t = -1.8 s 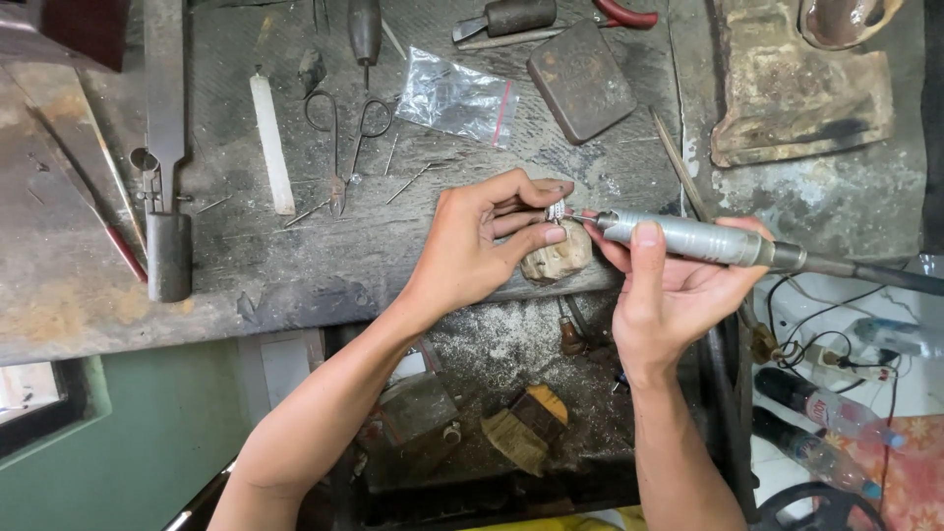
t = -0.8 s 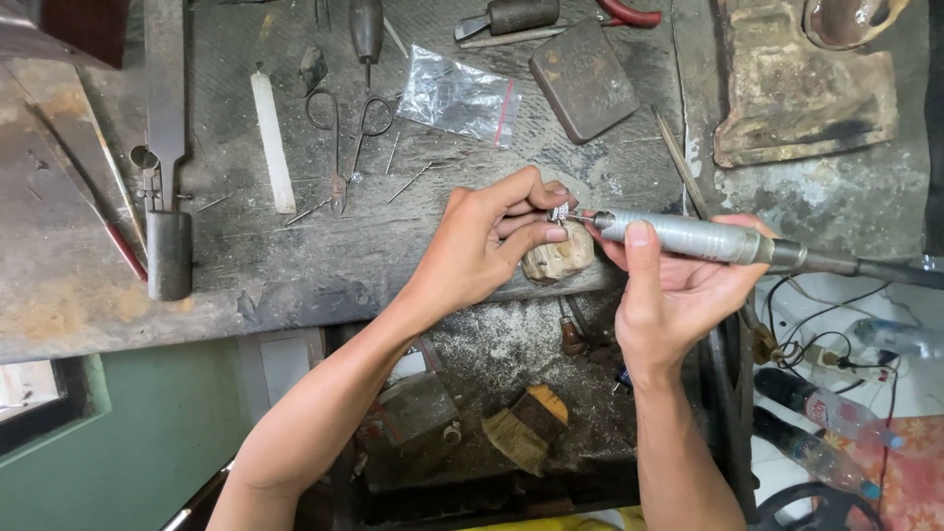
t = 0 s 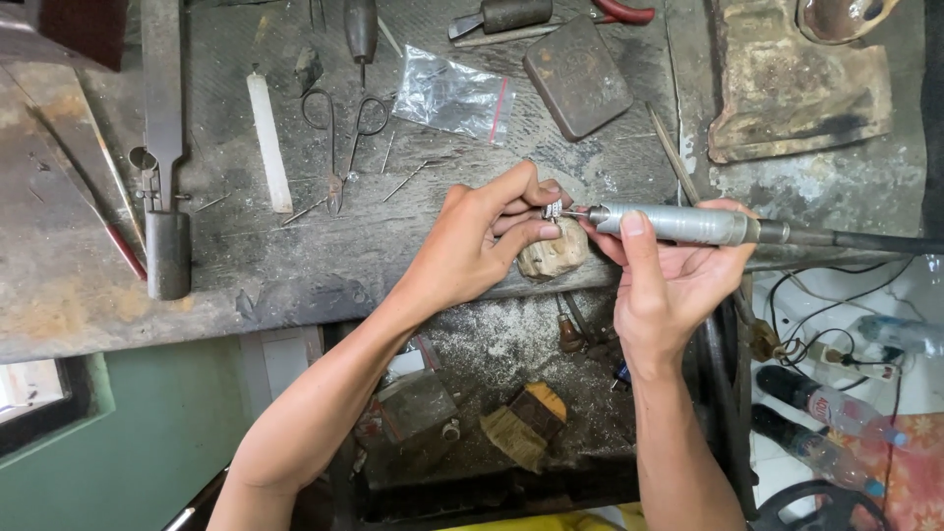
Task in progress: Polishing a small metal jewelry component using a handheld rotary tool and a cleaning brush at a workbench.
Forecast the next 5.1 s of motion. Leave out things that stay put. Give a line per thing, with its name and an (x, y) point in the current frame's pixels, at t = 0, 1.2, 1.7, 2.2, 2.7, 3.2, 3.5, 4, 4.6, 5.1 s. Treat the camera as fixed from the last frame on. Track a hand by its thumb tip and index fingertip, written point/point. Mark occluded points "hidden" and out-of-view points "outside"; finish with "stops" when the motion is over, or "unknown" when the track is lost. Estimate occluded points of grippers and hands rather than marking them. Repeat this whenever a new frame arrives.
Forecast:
left hand: (556, 228)/(536, 214) (554, 228)/(532, 214) (559, 229)/(539, 215) (561, 225)/(555, 203) (559, 226)/(544, 213) (560, 229)/(549, 216) (560, 229)/(548, 218) (560, 229)/(542, 221) stops
right hand: (636, 218)/(697, 209) (634, 213)/(690, 207) (634, 215)/(692, 201) (649, 221)/(707, 214) (643, 220)/(711, 210) (642, 221)/(713, 212) (641, 222)/(714, 218) (637, 222)/(709, 225) (635, 222)/(707, 215) (633, 217)/(706, 207)

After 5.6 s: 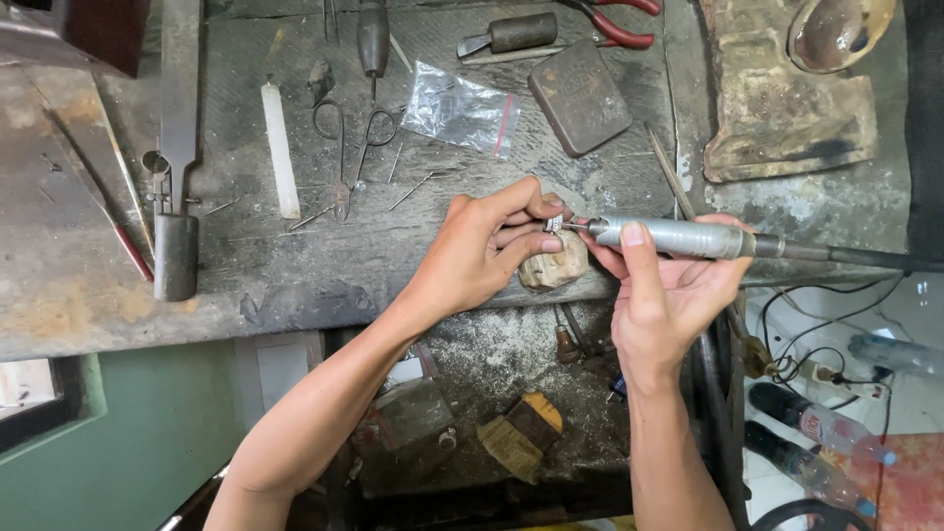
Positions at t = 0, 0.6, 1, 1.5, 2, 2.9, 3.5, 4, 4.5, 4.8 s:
left hand: (562, 240)/(538, 227) (562, 242)/(538, 228) (564, 241)/(555, 223) (564, 244)/(556, 221) (567, 247)/(561, 210) (562, 245)/(559, 220) stops

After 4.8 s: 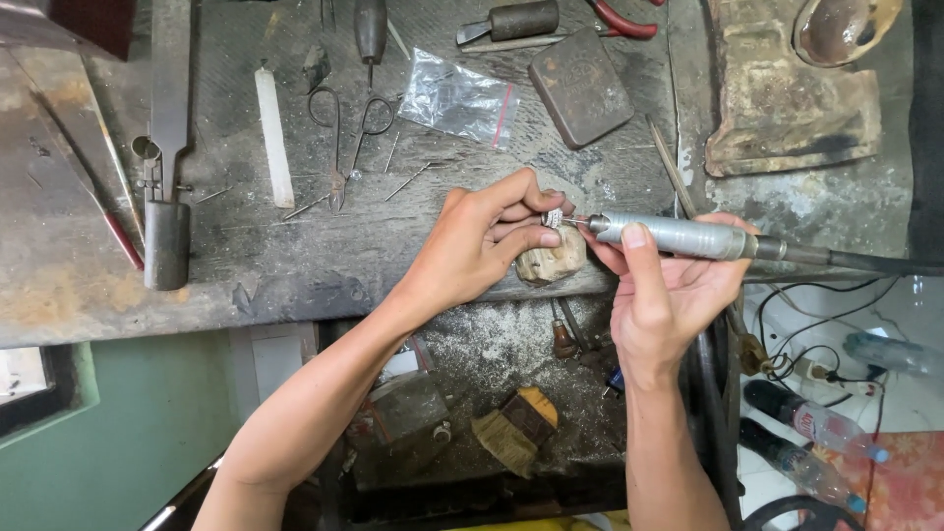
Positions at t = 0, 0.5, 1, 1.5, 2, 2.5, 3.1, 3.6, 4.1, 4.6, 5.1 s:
left hand: (560, 238)/(555, 215) (559, 237)/(554, 216) (559, 238)/(554, 217) (561, 237)/(551, 221) (562, 235)/(549, 221) (562, 236)/(550, 225) (562, 236)/(546, 225) (560, 236)/(542, 227) (561, 235)/(544, 226) (562, 235)/(547, 226) (545, 215)/(563, 201)
right hand: (638, 225)/(702, 216) (636, 223)/(699, 211) (636, 225)/(700, 212) (654, 236)/(715, 232) (649, 232)/(711, 231) (640, 233)/(708, 232) (635, 235)/(708, 234) (634, 235)/(707, 237) (632, 237)/(709, 239) (651, 238)/(715, 240) (651, 240)/(715, 239)

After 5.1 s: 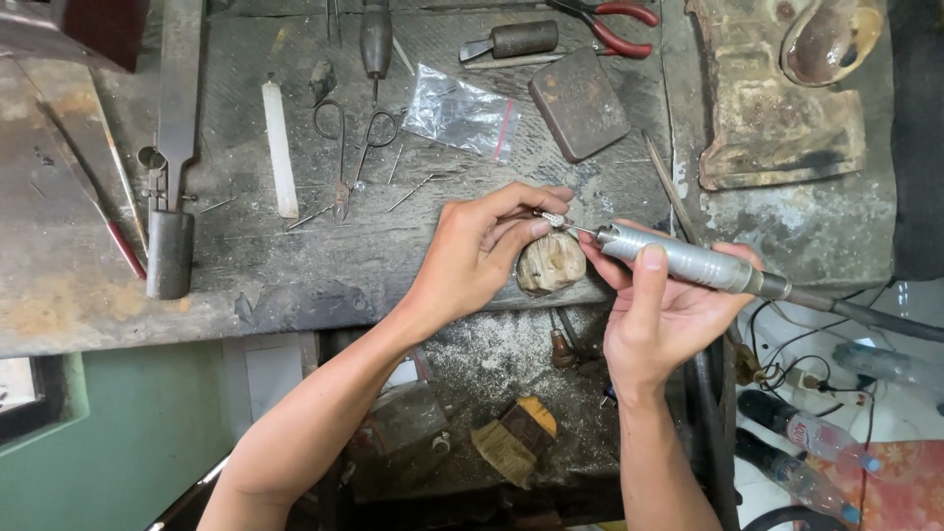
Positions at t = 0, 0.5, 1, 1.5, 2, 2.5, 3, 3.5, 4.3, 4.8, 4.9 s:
left hand: (546, 226)/(564, 212) (559, 235)/(574, 185) (559, 237)/(566, 214) (560, 238)/(560, 220) (559, 238)/(557, 222) (558, 237)/(558, 221) stops

